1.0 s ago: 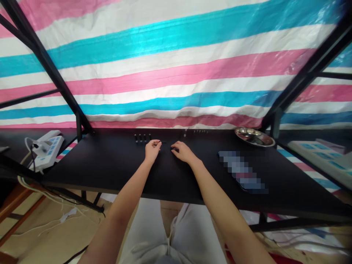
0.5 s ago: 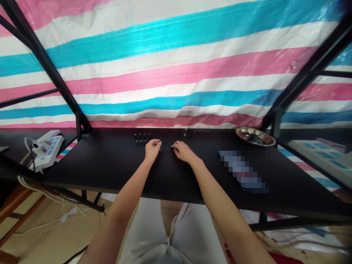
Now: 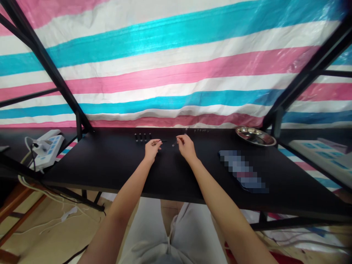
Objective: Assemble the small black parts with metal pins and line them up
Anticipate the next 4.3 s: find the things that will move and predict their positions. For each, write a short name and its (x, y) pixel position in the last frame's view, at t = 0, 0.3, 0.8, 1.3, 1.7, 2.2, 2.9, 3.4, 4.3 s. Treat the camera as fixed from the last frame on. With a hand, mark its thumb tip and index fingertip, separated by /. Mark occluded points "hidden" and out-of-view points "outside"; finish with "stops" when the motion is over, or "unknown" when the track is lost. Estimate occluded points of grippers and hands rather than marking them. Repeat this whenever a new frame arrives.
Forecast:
small black part: (163, 141) (165, 142) (167, 142) (168, 143) (166, 141) (164, 140) (159, 137) (157, 135) (156, 139)
silver metal pin: (175, 144) (174, 141) (175, 141) (173, 142) (168, 142) (166, 142) hidden hidden hidden
left hand: (161, 141)/(161, 141) (163, 142)/(162, 141) (166, 143)/(164, 142) (168, 144)/(167, 143) (165, 141)/(164, 138) (168, 142)/(166, 144) (161, 140)/(159, 141) (157, 139)/(156, 141) (159, 143)/(157, 146)
right hand: (178, 138)/(175, 138) (178, 137)/(179, 136) (179, 137)/(180, 137) (174, 140)/(175, 139) (169, 143)/(169, 139) (168, 143)/(168, 140) (171, 143)/(169, 142) (169, 146)/(165, 145) (185, 140)/(189, 136)

